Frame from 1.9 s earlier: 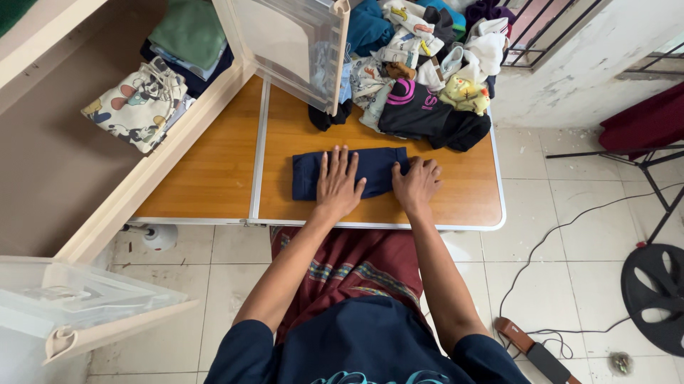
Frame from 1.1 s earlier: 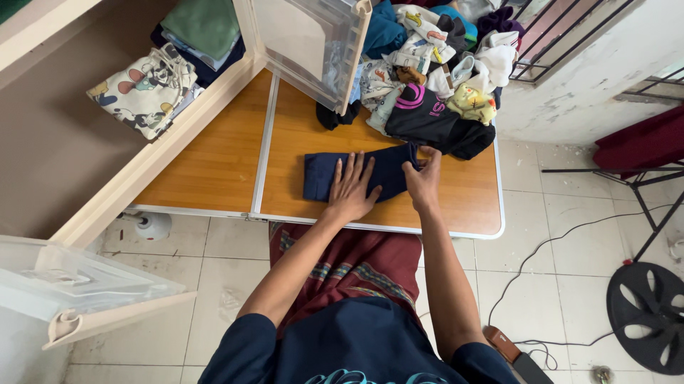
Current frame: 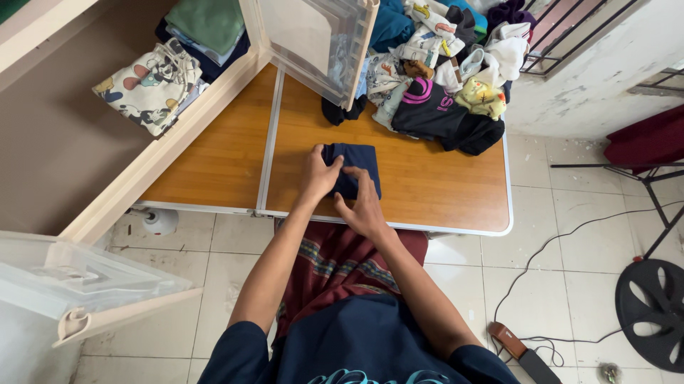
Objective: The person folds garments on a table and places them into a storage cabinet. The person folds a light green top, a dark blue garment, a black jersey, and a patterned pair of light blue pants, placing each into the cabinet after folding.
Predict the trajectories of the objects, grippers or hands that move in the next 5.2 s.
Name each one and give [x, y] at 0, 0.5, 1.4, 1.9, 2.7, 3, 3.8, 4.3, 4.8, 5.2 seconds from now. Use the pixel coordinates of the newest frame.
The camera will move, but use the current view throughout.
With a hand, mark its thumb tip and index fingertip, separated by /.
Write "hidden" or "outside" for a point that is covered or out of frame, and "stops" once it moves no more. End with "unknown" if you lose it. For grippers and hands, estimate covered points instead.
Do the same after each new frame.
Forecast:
dark blue garment: [353, 171] [346, 168] [344, 168] [337, 166] [338, 174] [340, 183] [328, 163] [254, 150] [179, 158] [105, 162]
left hand: [345, 154]/[334, 152] [328, 170]/[322, 136] [342, 180]/[330, 146] [342, 175]/[332, 148] [333, 171]/[319, 144] [336, 175]/[306, 163] [312, 158]/[277, 138] [209, 147]/[198, 151] [135, 176]/[117, 167] [53, 187]/[24, 166]
right hand: [336, 197]/[348, 168] [344, 201]/[341, 186] [345, 173]/[349, 148] [343, 162]/[339, 143] [342, 175]/[348, 152] [346, 178]/[355, 158] [337, 153]/[344, 133] [256, 142]/[256, 135] [161, 162]/[134, 147] [84, 169]/[32, 152]

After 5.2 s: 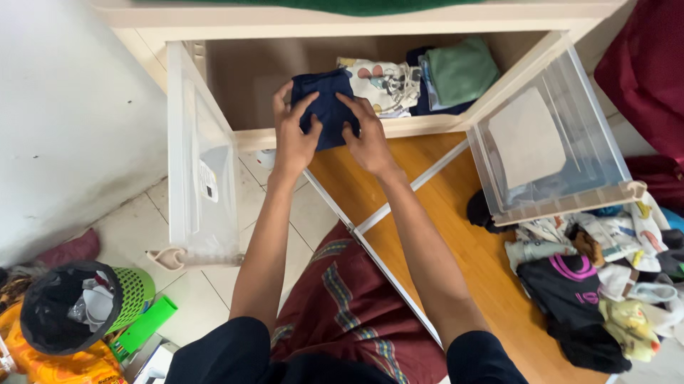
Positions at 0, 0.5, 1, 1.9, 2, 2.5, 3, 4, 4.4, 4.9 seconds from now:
dark blue garment: [326, 108] [310, 93] [309, 97] [314, 94] [323, 90] stops
left hand: [316, 118]/[318, 94] [296, 91]/[301, 71] [303, 105]/[298, 79] [311, 122]/[314, 96] [317, 135]/[324, 110] [380, 188]/[386, 174] [427, 231]/[433, 207] [480, 289]/[493, 270] [481, 288]/[492, 270] [541, 330]/[541, 307]
right hand: [346, 126]/[337, 93] [335, 106]/[321, 78] [331, 100]/[325, 88] [317, 130]/[319, 110] [323, 144]/[324, 119] [381, 205]/[389, 179] [427, 250]/[444, 221] [474, 302]/[498, 284] [579, 324]/[612, 324] [629, 327]/[632, 324]

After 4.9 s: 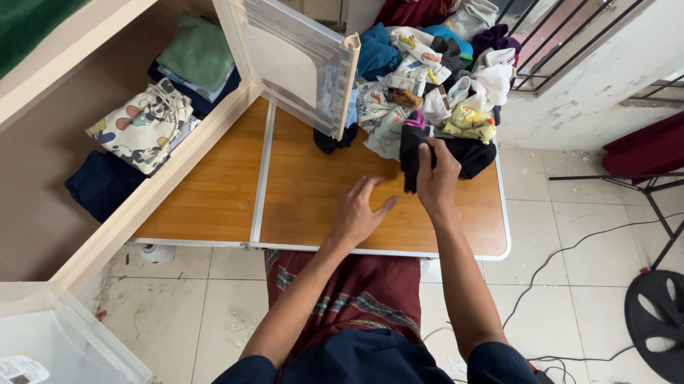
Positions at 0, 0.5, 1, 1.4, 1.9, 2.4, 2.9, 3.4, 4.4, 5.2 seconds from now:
black jersey with pink print: [418, 153] [381, 193] [362, 189] [343, 189] [375, 205] [367, 210] [348, 208] [351, 210] [333, 214] [334, 218]
left hand: [395, 196]/[383, 180] [364, 173]/[361, 164] [362, 149]/[355, 148] [392, 179]/[377, 169] [350, 178]/[350, 173] [350, 224]/[332, 185] [315, 198]/[312, 171] [305, 214]/[317, 180] [330, 215]/[307, 180] [337, 161]/[333, 139]
right hand: [425, 142]/[426, 138] [443, 135]/[430, 140] [423, 163]/[403, 167] [417, 171]/[397, 147] [415, 177]/[407, 137] [434, 167]/[434, 162] [368, 220]/[375, 209] [405, 241]/[415, 217] [357, 187]/[357, 158] [344, 145]/[343, 126]

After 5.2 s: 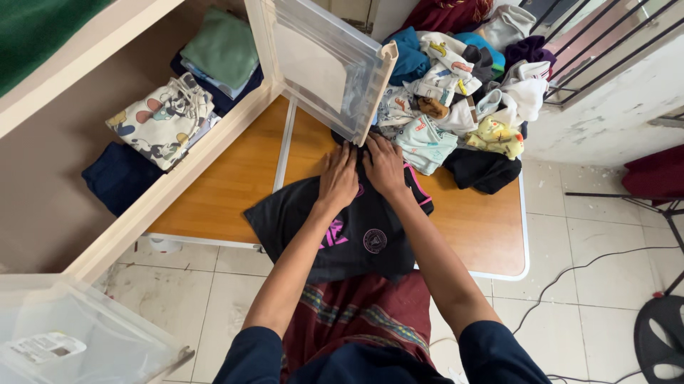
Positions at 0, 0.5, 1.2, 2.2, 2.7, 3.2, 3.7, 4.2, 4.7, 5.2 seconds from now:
black jersey with pink print: [344, 224] [344, 221] [343, 208] [339, 213] [337, 214] [332, 212] [338, 210] [333, 208] [333, 211] [328, 213]
left hand: [355, 169]/[353, 147] [355, 165]/[342, 139] [351, 197]/[340, 161] [346, 217]/[328, 178] [325, 206]/[310, 179] [275, 176]/[273, 162] [284, 188]/[279, 160] [267, 205]/[247, 205] [257, 209]/[247, 210] [256, 210]/[235, 205]
right hand: [364, 154]/[365, 135] [370, 157]/[371, 136] [378, 197]/[388, 176] [393, 271]/[392, 257] [397, 279]/[402, 268] [396, 212]/[398, 209] [386, 212]/[400, 184] [367, 205]/[377, 177] [274, 229]/[269, 205] [270, 231]/[267, 203]

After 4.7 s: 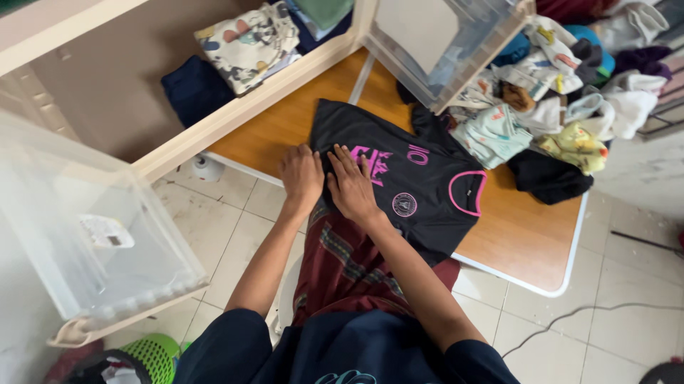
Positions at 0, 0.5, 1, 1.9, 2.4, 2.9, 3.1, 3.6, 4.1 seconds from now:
black jersey with pink print: [390, 176] [384, 176] [383, 174] [381, 170] [376, 163] [378, 166] [381, 164] stops
left hand: [317, 153]/[306, 152] [314, 155]/[295, 144] [310, 165]/[297, 169] [341, 172]/[324, 140] [370, 158]/[359, 130] [378, 177]/[366, 140] [381, 176]/[369, 140] [432, 161]/[432, 135] [435, 171]/[432, 137]
right hand: [330, 176]/[331, 152] [324, 178]/[328, 150] [321, 181]/[325, 152] [334, 133]/[334, 106] [383, 136]/[386, 123] [391, 135]/[397, 111] [419, 132]/[423, 116] [440, 112]/[452, 94] [441, 113]/[448, 105]

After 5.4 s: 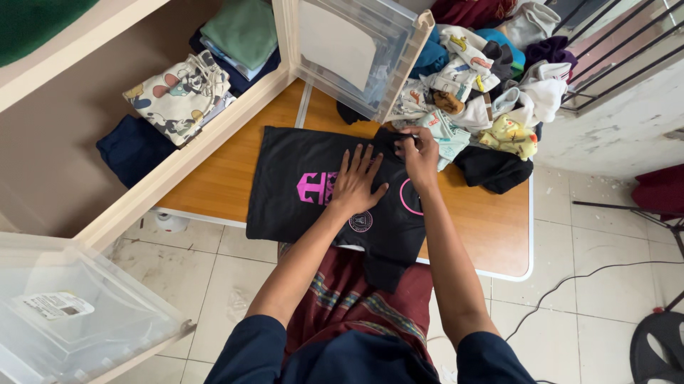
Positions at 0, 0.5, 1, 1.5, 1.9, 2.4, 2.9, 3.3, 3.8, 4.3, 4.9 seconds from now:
left hand: [386, 185]/[377, 152] [384, 188]/[376, 160] [375, 164]/[373, 161] [373, 141]/[378, 144] [380, 145]/[380, 140] [375, 146]/[379, 140] [388, 165]/[368, 143] [382, 165]/[365, 141] [386, 183]/[381, 149] [386, 189]/[383, 154] [376, 229]/[386, 217]
right hand: [407, 136]/[404, 132] [374, 166]/[374, 154] [384, 172]/[384, 161] [398, 171]/[390, 159] [403, 171]/[403, 167] [404, 170]/[418, 137] [413, 157]/[419, 143] [410, 158]/[423, 143] [398, 170]/[404, 148] [395, 176]/[404, 153] [408, 230]/[401, 224]

